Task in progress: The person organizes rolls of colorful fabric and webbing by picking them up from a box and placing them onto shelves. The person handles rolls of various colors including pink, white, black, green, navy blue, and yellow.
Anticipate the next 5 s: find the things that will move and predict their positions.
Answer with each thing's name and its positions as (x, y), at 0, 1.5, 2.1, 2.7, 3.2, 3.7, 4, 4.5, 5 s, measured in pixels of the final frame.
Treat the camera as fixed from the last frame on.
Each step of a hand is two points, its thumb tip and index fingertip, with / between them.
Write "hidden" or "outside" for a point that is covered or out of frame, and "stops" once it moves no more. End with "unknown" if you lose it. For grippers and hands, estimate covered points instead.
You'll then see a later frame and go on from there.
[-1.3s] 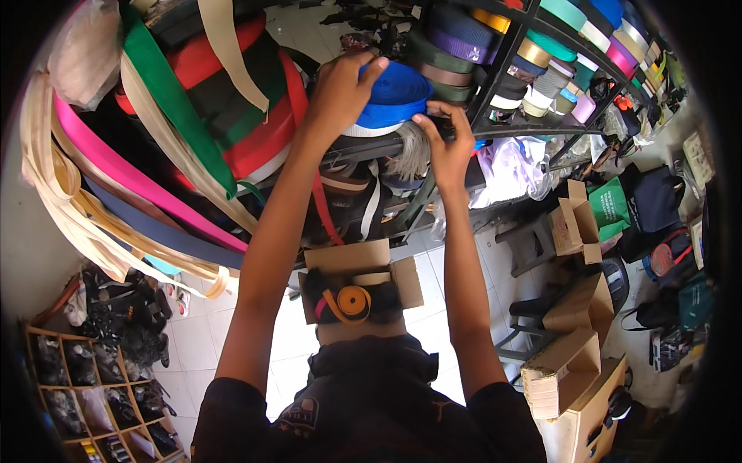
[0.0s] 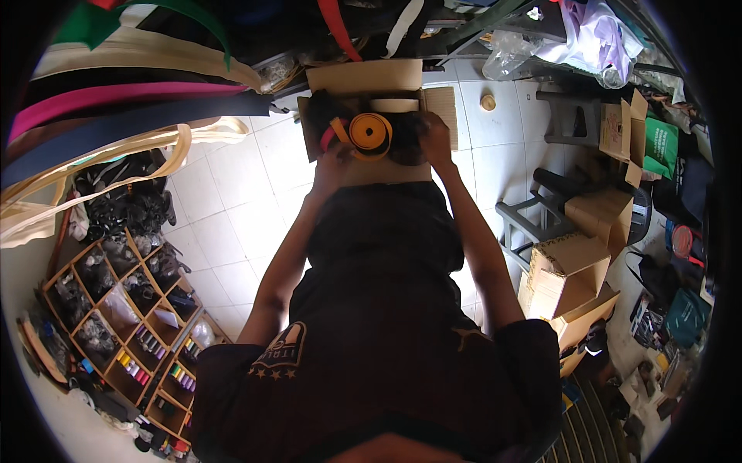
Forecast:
white webbing roll: (394, 105) (427, 107) hidden hidden hidden hidden hidden hidden hidden
left hand: (350, 147)/(350, 143) (413, 128)/(393, 98) unknown
right hand: (421, 123)/(421, 111) (463, 112)/(461, 77) unknown

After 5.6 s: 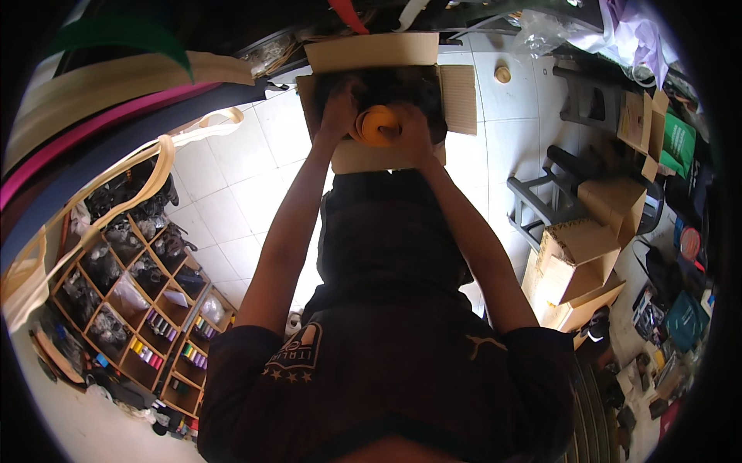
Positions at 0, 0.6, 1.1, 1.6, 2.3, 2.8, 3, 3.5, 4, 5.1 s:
yellow webbing roll: (378, 126) (428, 85) (423, 79) stops
pink webbing roll: hidden (333, 118) (335, 112) (336, 105) (338, 104) (315, 109) (325, 109) (417, 93) (584, 4) hidden
left hand: (354, 99)/(357, 83) (378, 130)/(374, 95) (354, 127)/(356, 100) (353, 119)/(329, 106) (338, 110)/(332, 111) (311, 104)/(298, 97) (325, 109)/(317, 91) (397, 71)/(392, 40) outside unknown
right hand: (384, 129)/(391, 105) (430, 86)/(446, 82) (383, 116)/(389, 85) (393, 119)/(409, 87) (354, 144)/(357, 101) (353, 146)/(355, 106) (365, 112)/(386, 73) (463, 74)/(462, 34) (583, 93)/(598, 59) unknown

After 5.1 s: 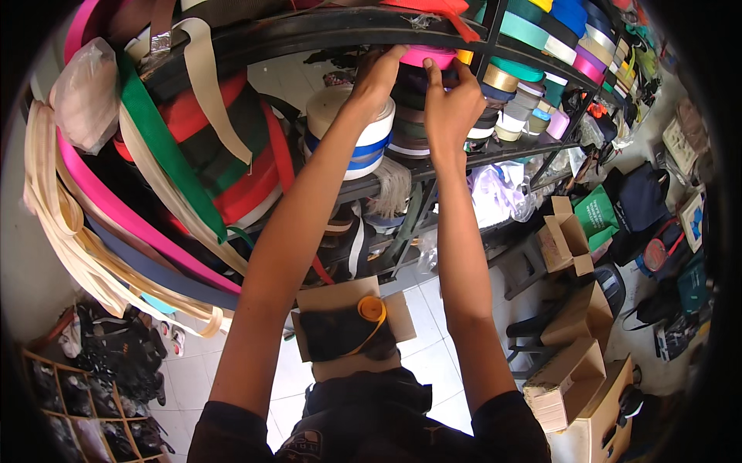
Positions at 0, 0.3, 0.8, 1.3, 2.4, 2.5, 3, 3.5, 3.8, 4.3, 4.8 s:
black webbing roll: hidden hidden hidden hidden (370, 336) (369, 337) (348, 326) (352, 327) (351, 327) (331, 296) (356, 307)
left hand: (405, 45)/(395, 42) (412, 56)/(397, 43) (392, 74)/(368, 55) (315, 321)/(316, 316) (365, 339)/(355, 318) (365, 349)/(356, 324) (357, 345)/(337, 314) (354, 334)/(344, 321) (349, 327)/(340, 320) (336, 302)/(331, 291) (351, 299)/(344, 285)
right hand: (428, 62)/(455, 61) (424, 65)/(451, 63) (435, 92)/(449, 83) (384, 311)/(386, 305) (378, 332)/(390, 313) (376, 339)/(390, 320) (347, 338)/(356, 312) (360, 323)/(362, 306) (370, 311)/(368, 306) (353, 307)/(357, 286) (375, 293)/(371, 276)

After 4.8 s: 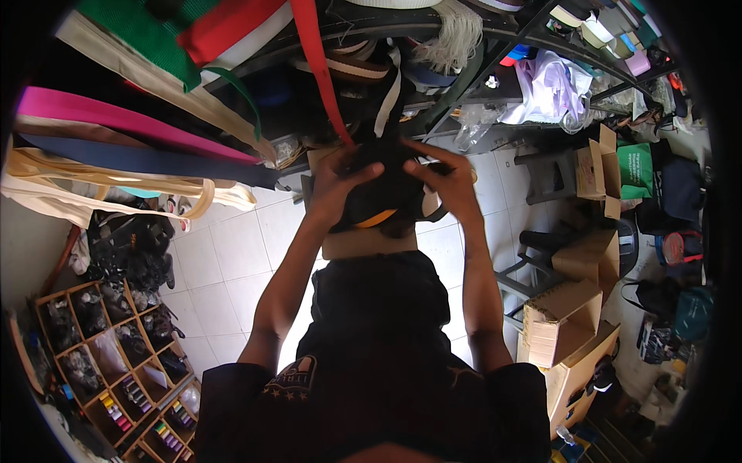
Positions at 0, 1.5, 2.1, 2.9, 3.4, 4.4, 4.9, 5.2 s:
black webbing roll: (384, 177) (388, 155) (410, 163) (435, 123) outside outside outside hidden
left hand: (379, 167)/(370, 147) (382, 150)/(381, 144) (402, 152)/(396, 145) (413, 113)/(404, 110) outside outside outside unknown
right hand: (410, 164)/(408, 141) (420, 139)/(417, 129) (432, 139)/(421, 127) (451, 129)/(458, 102) (460, 3)/outside outside outside unknown

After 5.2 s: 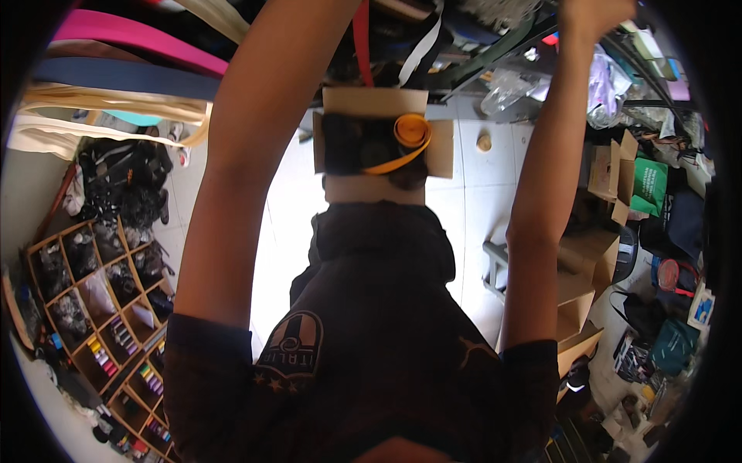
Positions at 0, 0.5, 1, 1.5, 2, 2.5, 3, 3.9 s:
dark green webbing roll: (378, 152) (379, 143) (379, 135) (381, 147) (394, 127) (504, 16) hidden hidden

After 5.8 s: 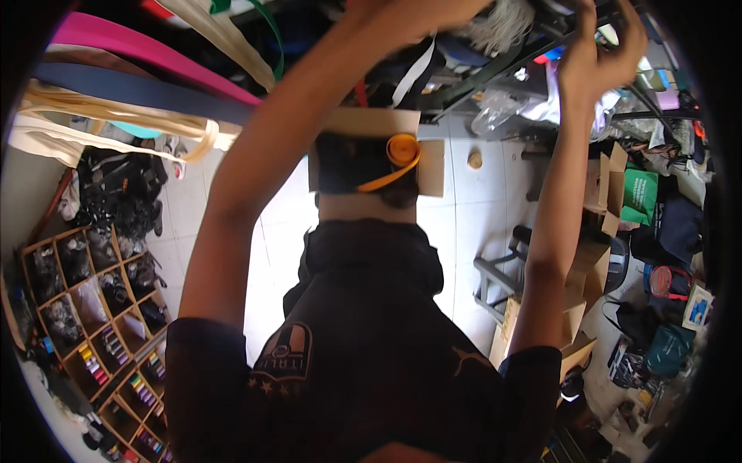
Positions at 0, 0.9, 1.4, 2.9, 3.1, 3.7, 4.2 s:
navy blue webbing roll: hidden (329, 160) (331, 160) (500, 56) (526, 31) (568, 17) (529, 13)

